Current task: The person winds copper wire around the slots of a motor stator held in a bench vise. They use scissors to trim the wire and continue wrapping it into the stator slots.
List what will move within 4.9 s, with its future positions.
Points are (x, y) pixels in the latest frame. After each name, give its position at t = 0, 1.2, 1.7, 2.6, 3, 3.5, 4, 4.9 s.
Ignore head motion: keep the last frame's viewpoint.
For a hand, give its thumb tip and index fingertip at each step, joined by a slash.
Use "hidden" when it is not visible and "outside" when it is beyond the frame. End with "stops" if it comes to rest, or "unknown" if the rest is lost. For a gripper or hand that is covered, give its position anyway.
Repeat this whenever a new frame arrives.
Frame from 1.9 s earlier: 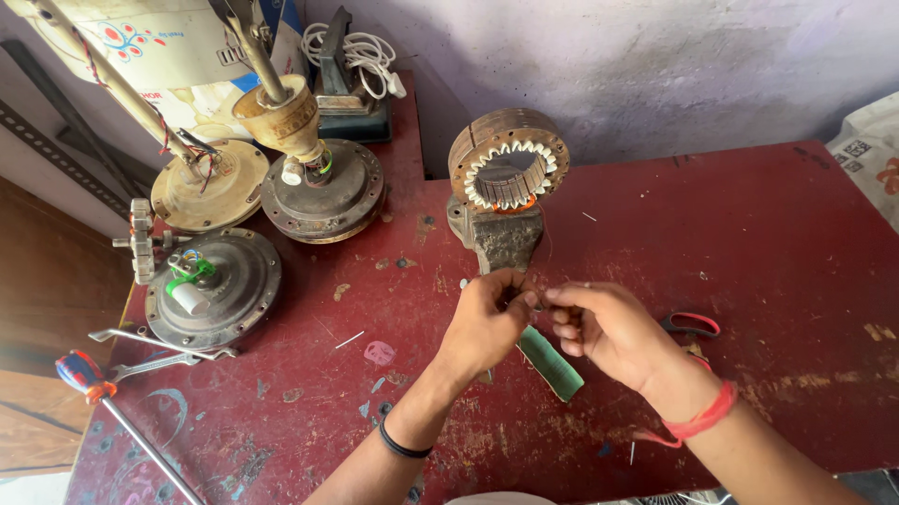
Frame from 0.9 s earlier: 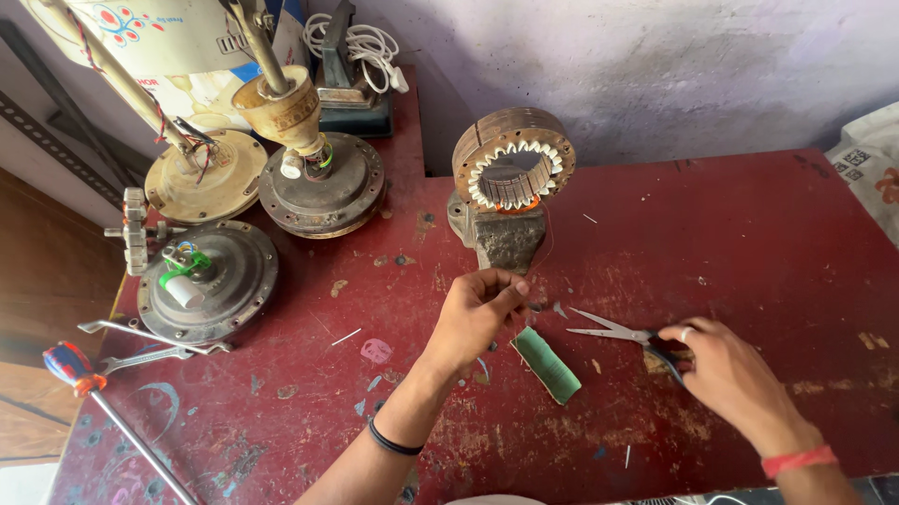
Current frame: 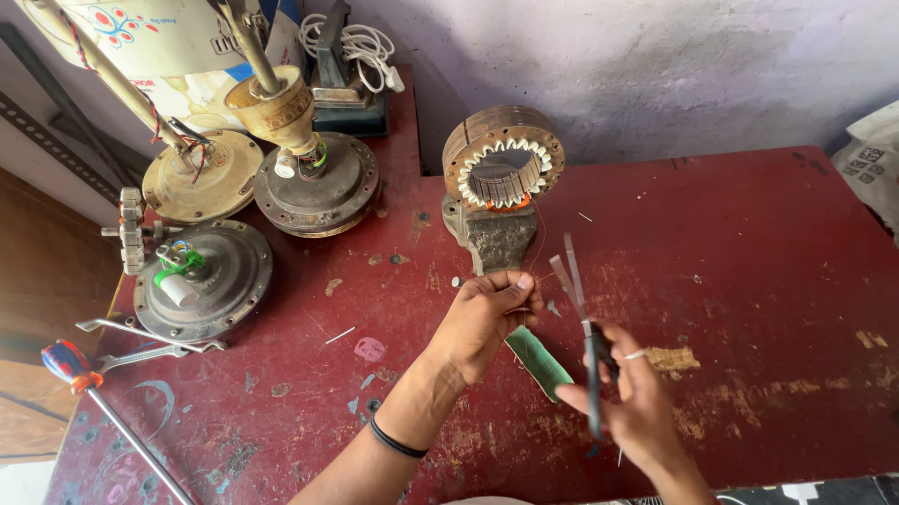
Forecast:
red and black scissors: (589, 334) (556, 313) (609, 291) (595, 358) stops
right hand: (563, 396)/(586, 329) (553, 356)/(572, 305) (589, 325)/(623, 300) (533, 292)/(535, 278) (528, 284)/(531, 278) (538, 285)/(530, 278) (538, 286)/(529, 281) (540, 300)/(534, 294)

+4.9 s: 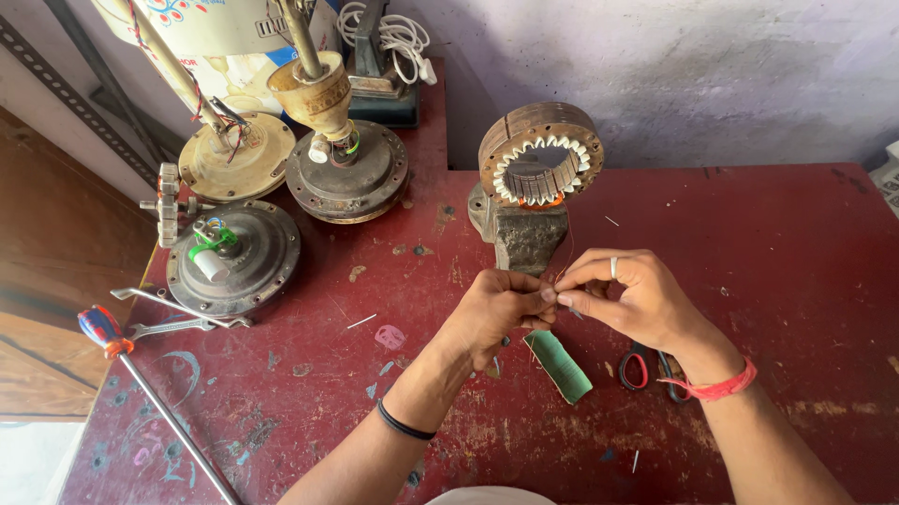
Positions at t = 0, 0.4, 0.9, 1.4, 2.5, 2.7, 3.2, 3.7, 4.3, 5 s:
thin copper wire: (555, 290) (553, 287) (555, 282) (559, 287) (563, 296) (565, 298) (564, 306) (565, 309) (567, 304) (552, 296)
left hand: (552, 293)/(555, 297) (550, 290)/(555, 294) (552, 288)/(552, 262) (555, 289)/(551, 262) (558, 302)/(540, 247) (564, 305)/(537, 244) (557, 311)/(559, 314) (559, 310)/(562, 318) (539, 302)/(541, 295) (455, 81)/(512, 133)
right hand: (566, 299)/(560, 292) (562, 296)/(560, 290) (566, 292)/(561, 285) (568, 293)/(568, 284) (579, 297)/(570, 296) (578, 300)/(565, 297) (578, 302)/(570, 300) (578, 303)/(570, 305) (576, 310)/(575, 313) (548, 294)/(539, 299)

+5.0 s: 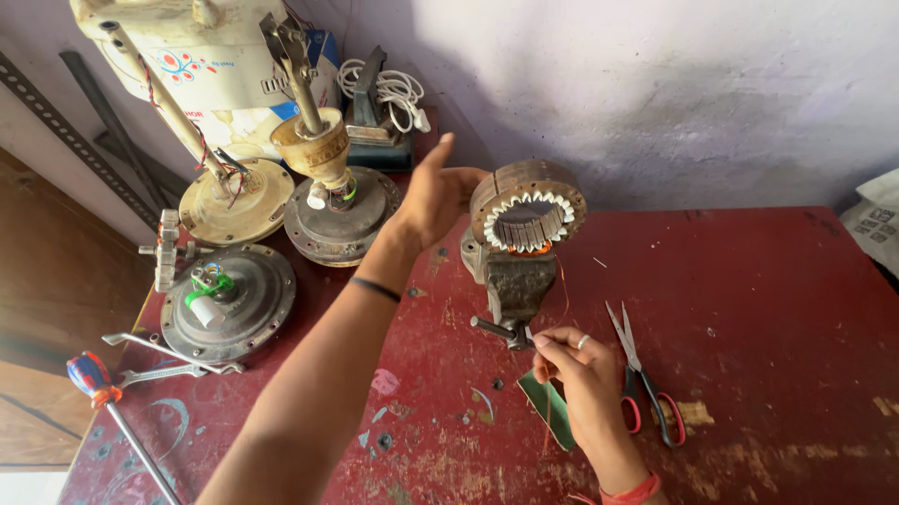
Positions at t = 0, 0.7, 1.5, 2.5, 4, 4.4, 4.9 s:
thin copper wire: (546, 341) (545, 324) (550, 323) (545, 253) (546, 307) stops
left hand: (449, 137)/(503, 183) (509, 166)/(527, 198) (481, 267)/(515, 213) (526, 254)/(508, 196) (524, 250)/(506, 206) stops
right hand: (542, 340)/(533, 344) (542, 333)/(537, 338) (542, 335)/(535, 337) (548, 254)/(547, 260) (536, 254)/(527, 210) (545, 252)/(533, 221) (548, 254)/(535, 214)

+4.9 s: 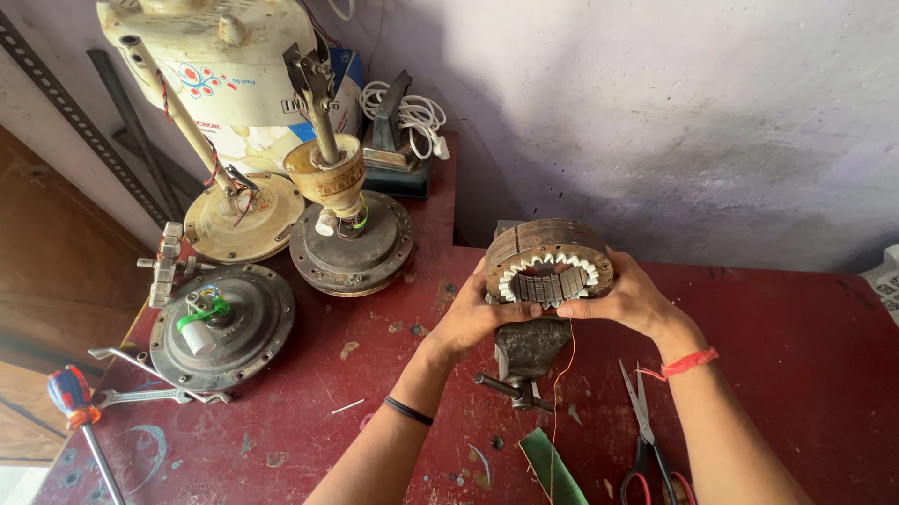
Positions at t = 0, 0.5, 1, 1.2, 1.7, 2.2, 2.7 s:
thin copper wire: (558, 379) (558, 379) (568, 383) (562, 384) (556, 390) (568, 358) (560, 400)
left hand: (541, 313)/(528, 254) (538, 320)/(525, 253) (538, 322)/(537, 276) (539, 320)/(537, 271) (541, 322)/(532, 270) stops
right hand: (565, 316)/(553, 267) (563, 329)/(561, 278) (562, 316)/(563, 282) (564, 311)/(566, 282) (566, 317)/(574, 290) (572, 347)/(570, 344) (560, 399)/(554, 399)

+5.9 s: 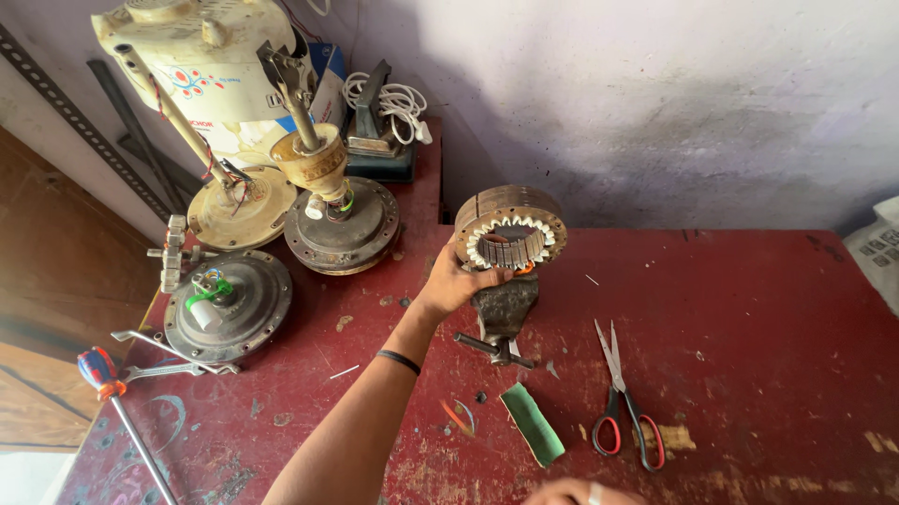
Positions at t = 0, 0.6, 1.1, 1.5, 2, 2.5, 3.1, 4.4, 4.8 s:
thin copper wire: hidden hidden hidden hidden (620, 282) (566, 289) (543, 272) (498, 274) (526, 272)
left hand: (510, 275)/(501, 236) (517, 273)/(509, 230) (512, 327)/(527, 288) (541, 331)/(544, 312) (517, 303)/(511, 298) (508, 288)/(469, 275) (434, 229)/(479, 219) (453, 250)/(492, 235) (498, 284)/(502, 222)

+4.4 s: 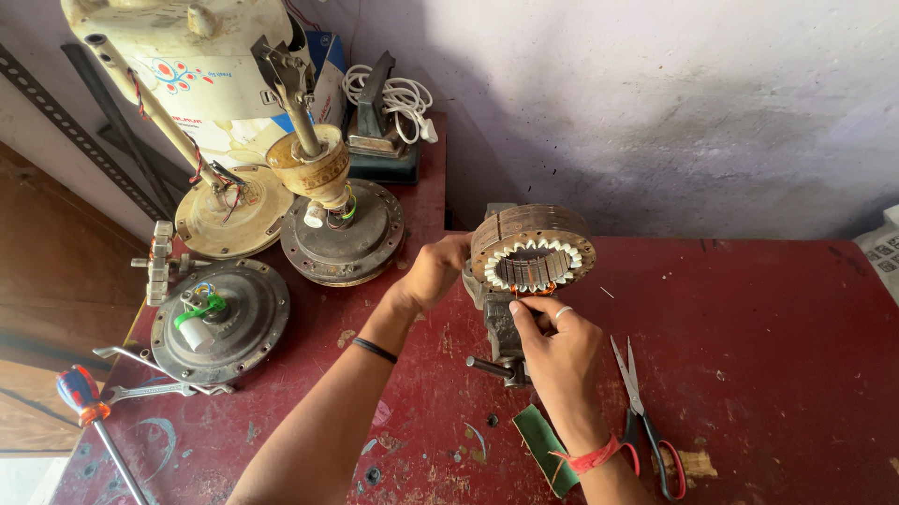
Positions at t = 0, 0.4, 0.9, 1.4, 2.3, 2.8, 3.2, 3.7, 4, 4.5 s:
thin copper wire: (515, 299) (546, 297) (548, 299) (552, 301) (546, 331) (538, 286) (536, 277) (556, 288) (553, 290) (548, 294)
left hand: (463, 266)/(504, 249) (514, 308)/(516, 237) (521, 300)/(514, 237) (520, 299)/(510, 233) (516, 303)/(513, 229) (515, 301)/(509, 230) (516, 293)/(509, 228) (519, 293)/(504, 224) (518, 292)/(505, 229) (524, 304)/(517, 241)
right hand: (517, 307)/(519, 301) (552, 305)/(538, 311) (547, 310)/(533, 314) (553, 311)/(540, 328) (549, 360)/(537, 383) (547, 337)/(573, 322) (537, 277)/(560, 213) (557, 303)/(572, 288) (549, 304)/(551, 304) (549, 302)/(549, 311)

